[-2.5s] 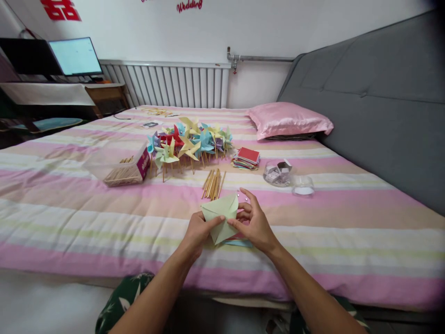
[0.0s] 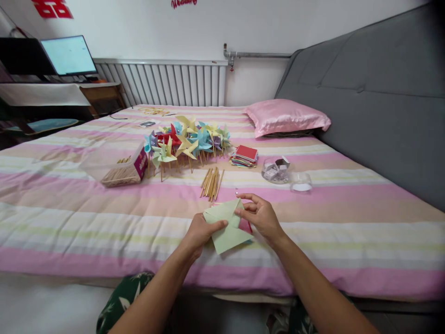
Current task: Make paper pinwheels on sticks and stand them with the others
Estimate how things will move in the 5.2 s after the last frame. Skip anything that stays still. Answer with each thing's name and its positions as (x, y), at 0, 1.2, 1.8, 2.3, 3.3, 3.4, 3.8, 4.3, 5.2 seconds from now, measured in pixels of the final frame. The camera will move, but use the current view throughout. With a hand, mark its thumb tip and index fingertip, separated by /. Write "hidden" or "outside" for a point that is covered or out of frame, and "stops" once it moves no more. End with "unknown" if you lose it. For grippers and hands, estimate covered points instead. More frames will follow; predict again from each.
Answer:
light green paper pinwheel: (227, 225) (213, 211) (214, 211) (217, 210) (218, 211) (218, 211) (221, 213) (227, 225) (225, 224)
left hand: (229, 222)/(227, 215) (215, 208)/(213, 199) (218, 209)/(215, 206) (220, 210)/(219, 207) (223, 211)/(221, 208) (221, 211)/(220, 207) (225, 213)/(224, 205) (224, 216)/(226, 224) (227, 219)/(225, 219)
right hand: (235, 210)/(237, 197) (224, 228)/(218, 225) (222, 220)/(223, 223) (226, 215)/(226, 218) (225, 216)/(228, 223) (225, 214)/(233, 215) (226, 213)/(237, 196) (234, 220)/(234, 201) (229, 221)/(233, 196)

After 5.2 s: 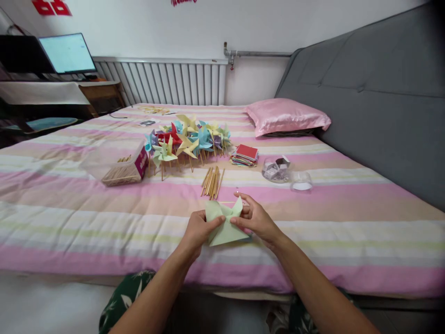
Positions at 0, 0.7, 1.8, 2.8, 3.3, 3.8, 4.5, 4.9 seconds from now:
light green paper pinwheel: (226, 223) (225, 223) (214, 211) (216, 207) (220, 205) (220, 209) (229, 218) (228, 230)
left hand: (228, 217)/(226, 217) (228, 217)/(226, 217) (215, 206)/(214, 204) (219, 208)/(219, 210) (221, 210)/(221, 212) (220, 208)/(219, 209) (219, 209)/(224, 216) (230, 226)/(225, 230)
right hand: (230, 220)/(234, 194) (234, 212)/(234, 198) (220, 230)/(213, 223) (224, 214)/(226, 220) (224, 213)/(228, 221) (225, 213)/(239, 206) (233, 214)/(236, 199) (229, 228)/(230, 206)

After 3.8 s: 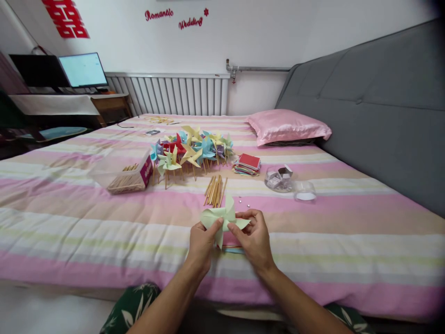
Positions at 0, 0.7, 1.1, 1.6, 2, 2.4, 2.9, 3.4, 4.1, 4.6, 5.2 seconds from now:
light green paper pinwheel: (225, 219) (234, 229) (233, 241) (234, 241) (229, 233) (229, 233) (228, 231) (216, 219) (218, 216) stops
left hand: (225, 218)/(223, 219) (225, 220)/(229, 227) (235, 237)/(230, 241) (234, 240)/(228, 245) (232, 231)/(227, 235) (232, 230)/(227, 235) (228, 227)/(224, 232) (217, 217)/(215, 216) (221, 219)/(218, 225) (223, 220)/(220, 226) (225, 219)/(220, 229)
right hand: (230, 224)/(244, 216) (238, 225)/(241, 209) (235, 239)/(235, 216) (234, 241)/(234, 211) (234, 233)/(236, 206) (238, 225)/(239, 207) (248, 210)/(253, 198) (227, 240)/(219, 229) (225, 232)/(225, 233) (227, 227)/(229, 231) (229, 225)/(233, 230)

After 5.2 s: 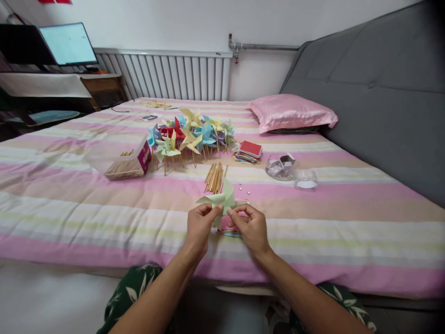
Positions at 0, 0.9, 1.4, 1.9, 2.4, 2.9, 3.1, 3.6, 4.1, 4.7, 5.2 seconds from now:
small silver thumbtack: (248, 193) (248, 193) hidden hidden hidden hidden hidden (254, 193) hidden hidden (225, 211)
right hand: (229, 210)/(232, 215) (229, 210)/(231, 209) (251, 195)/(249, 189) (251, 197)/(248, 198) (257, 197)/(250, 199) (257, 197)/(251, 197) (256, 196)/(252, 198) (259, 193)/(252, 195) (256, 196)/(252, 198) (232, 212)/(229, 214) (229, 212)/(226, 211)

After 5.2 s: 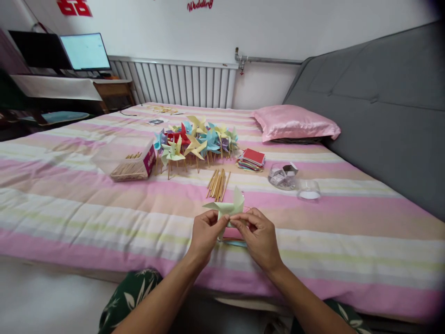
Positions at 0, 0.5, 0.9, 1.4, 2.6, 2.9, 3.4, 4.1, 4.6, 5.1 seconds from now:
right hand: (233, 219)/(230, 218) (234, 218)/(233, 219) (234, 218)/(235, 220) (234, 218)/(246, 197) (234, 218)/(229, 213) stops

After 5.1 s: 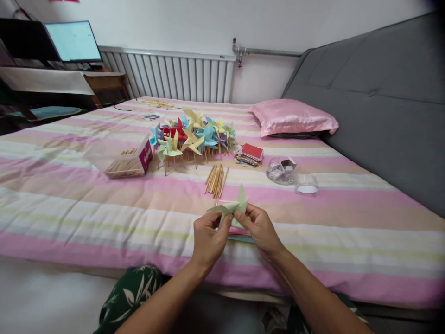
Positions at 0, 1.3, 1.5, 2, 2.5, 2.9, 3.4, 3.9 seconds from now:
light green paper pinwheel: (232, 210) (234, 207) (234, 208) (238, 206) (242, 201) (237, 206) (255, 193) (265, 189)
left hand: (231, 216)/(232, 226) (236, 216)/(235, 209) (237, 217)/(235, 216) (231, 219)/(232, 209) (235, 226)/(225, 246) (236, 234)/(222, 249) (228, 215)/(220, 235) (201, 187)/(201, 186)
right hand: (235, 211)/(228, 206) (236, 211)/(233, 207) (234, 213)/(232, 210) (238, 208)/(237, 209) (243, 203)/(250, 213) (236, 210)/(240, 216) (254, 197)/(260, 204) (265, 193)/(268, 196)

